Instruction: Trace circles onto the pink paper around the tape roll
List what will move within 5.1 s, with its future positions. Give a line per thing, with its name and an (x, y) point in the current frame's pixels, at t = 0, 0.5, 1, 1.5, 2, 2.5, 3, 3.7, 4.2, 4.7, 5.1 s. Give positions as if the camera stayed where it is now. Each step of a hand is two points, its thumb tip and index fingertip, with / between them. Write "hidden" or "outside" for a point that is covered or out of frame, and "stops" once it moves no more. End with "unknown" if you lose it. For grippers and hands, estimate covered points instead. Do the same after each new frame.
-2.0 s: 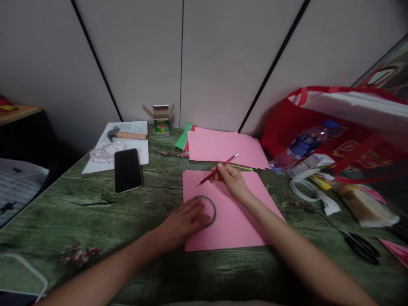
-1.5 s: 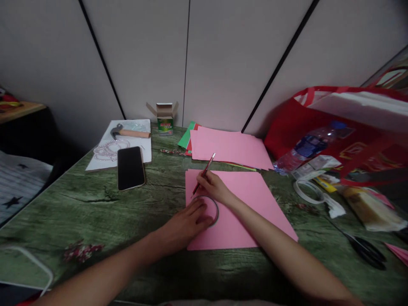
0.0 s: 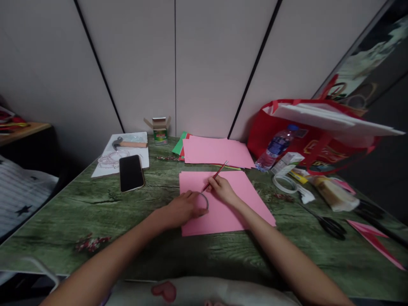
red pencil: (215, 176) (230, 191) (232, 205) (226, 235) (194, 237) (181, 229) (173, 225) (192, 242) (224, 236) (240, 226) (237, 222)
left hand: (199, 214)/(208, 213) (199, 216)/(205, 217) (197, 216)/(206, 213) (192, 209)/(205, 213) (183, 202)/(202, 212) (183, 196)/(206, 203) (183, 199)/(206, 207) (190, 212)/(212, 212) (191, 211)/(216, 207) (193, 219)/(213, 199) (195, 217)/(208, 190)
right hand: (207, 177)/(207, 185) (223, 190)/(217, 194) (223, 199)/(221, 205) (214, 229)/(211, 232) (190, 235)/(183, 229) (184, 227)/(176, 217) (179, 225)/(176, 215) (192, 241)/(186, 232) (220, 235)/(209, 229) (239, 225)/(226, 219) (229, 226)/(230, 222)

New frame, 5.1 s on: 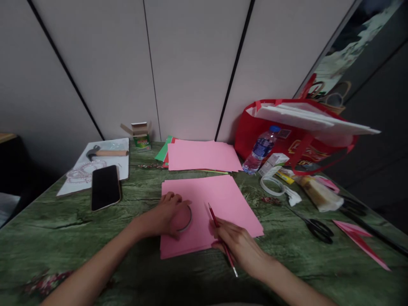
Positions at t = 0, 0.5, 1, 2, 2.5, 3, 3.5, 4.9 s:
thin white tape roll: (180, 218) (157, 178) (159, 180) (178, 198) stops
red pencil: (222, 239) (229, 213) (209, 145) (206, 181) (193, 185) (181, 168) (178, 170) (158, 181)
single pink paper sheet: (206, 212) (201, 213) (198, 135) (203, 157) stops
left hand: (177, 235)/(191, 203) (165, 182)/(152, 166) (166, 184)/(153, 168) (178, 214)/(171, 180) (176, 213)/(181, 210) (180, 214)/(185, 211) (179, 217)/(185, 212) (177, 220)/(186, 208)
right hand: (214, 243)/(215, 240) (226, 204)/(221, 210) (210, 147)/(205, 147) (201, 183)/(201, 183) (191, 185)/(186, 186) (175, 167)/(173, 172) (173, 169)/(173, 176) (155, 186)/(157, 189)

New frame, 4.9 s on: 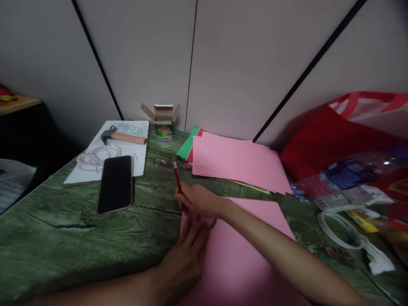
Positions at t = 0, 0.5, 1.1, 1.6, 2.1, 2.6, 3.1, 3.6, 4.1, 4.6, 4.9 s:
red pencil: (180, 189) (198, 175) (224, 182) (238, 202) (259, 240) (200, 273) (189, 257) (218, 276) (250, 277) (259, 257) (257, 241)
left hand: (198, 248)/(211, 233) (195, 241)/(205, 231) (198, 227)/(214, 219) (203, 222)/(214, 220) (201, 221)/(208, 213) (202, 227)/(206, 212) (204, 229)/(209, 206) (204, 228)/(208, 208) (204, 227)/(208, 208) stops
right hand: (175, 197)/(176, 199) (191, 182)/(190, 186) (214, 184)/(212, 189) (230, 199)/(225, 204) (245, 237)/(237, 236) (198, 269)/(191, 254) (192, 253)/(187, 244) (213, 276)/(201, 263) (241, 279)/(227, 269) (247, 256)/(236, 249) (245, 243)/(237, 235)

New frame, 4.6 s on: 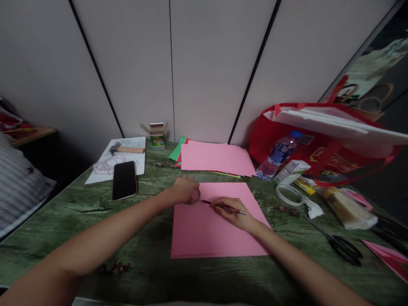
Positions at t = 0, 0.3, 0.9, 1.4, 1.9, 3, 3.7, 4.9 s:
thin white tape roll: (191, 195) (192, 195) (191, 194) (187, 181) (212, 194) stops
red pencil: (224, 207) (224, 200) (227, 185) (255, 202) (254, 196) (226, 171) (203, 166) (198, 167)
thin stack of pink paper: (220, 216) (220, 216) (220, 216) (220, 216) (211, 216) stops
left hand: (191, 201)/(194, 190) (191, 201)/(195, 190) (192, 201)/(191, 198) (186, 188)/(186, 190) (210, 206)/(212, 207) (215, 205)/(224, 201) stops
right hand: (216, 208)/(211, 206) (217, 202)/(212, 200) (222, 184)/(218, 183) (247, 204)/(245, 193) (247, 194)/(244, 186) (223, 167)/(221, 175) (198, 168)/(202, 171) (196, 171)/(197, 172)

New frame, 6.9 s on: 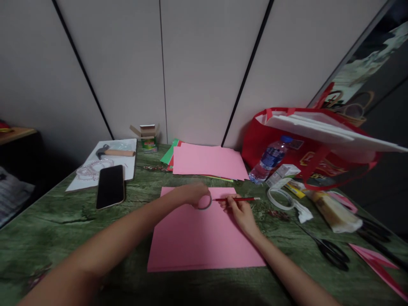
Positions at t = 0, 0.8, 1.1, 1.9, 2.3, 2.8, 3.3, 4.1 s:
thin white tape roll: hidden (202, 200) (202, 199) (201, 199) (202, 199) (202, 199) (202, 199) (225, 203)
red pencil: (236, 200) (200, 229) (191, 222) (223, 223) (233, 203) (233, 189) (262, 208) (256, 223)
right hand: (228, 196)/(225, 200) (197, 223)/(191, 219) (194, 215)/(188, 210) (214, 221)/(209, 221) (222, 203)/(222, 207) (225, 188)/(224, 192) (251, 202)/(247, 198) (247, 219)/(245, 209)

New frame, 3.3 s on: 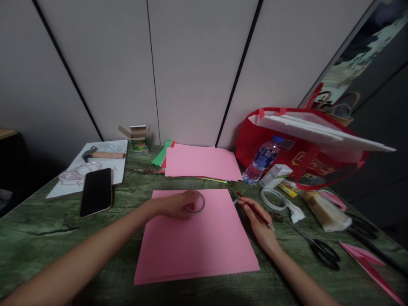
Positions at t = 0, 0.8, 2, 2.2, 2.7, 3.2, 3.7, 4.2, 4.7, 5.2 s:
thin white tape roll: (194, 202) (218, 206) (219, 201) stops
red pencil: (255, 211) (249, 226) (232, 173) (226, 170) (217, 171) (218, 168) (205, 178) (203, 179) (219, 172) (240, 179)
left hand: (187, 216)/(193, 211) (216, 218)/(219, 219) (218, 215)/(221, 213) (224, 226)/(226, 218) (223, 231)/(226, 219) (222, 230)/(226, 218) (227, 232)/(227, 218) (227, 233)/(226, 220) (224, 237)/(224, 227) (214, 228)/(227, 215)
right hand: (244, 205)/(241, 201) (240, 223)/(238, 212) (226, 172)/(222, 178) (216, 176)/(217, 177) (211, 177)/(210, 176) (213, 174)/(211, 173) (204, 187)/(198, 183) (203, 188)/(198, 184) (212, 181)/(212, 179) (230, 184)/(232, 183)

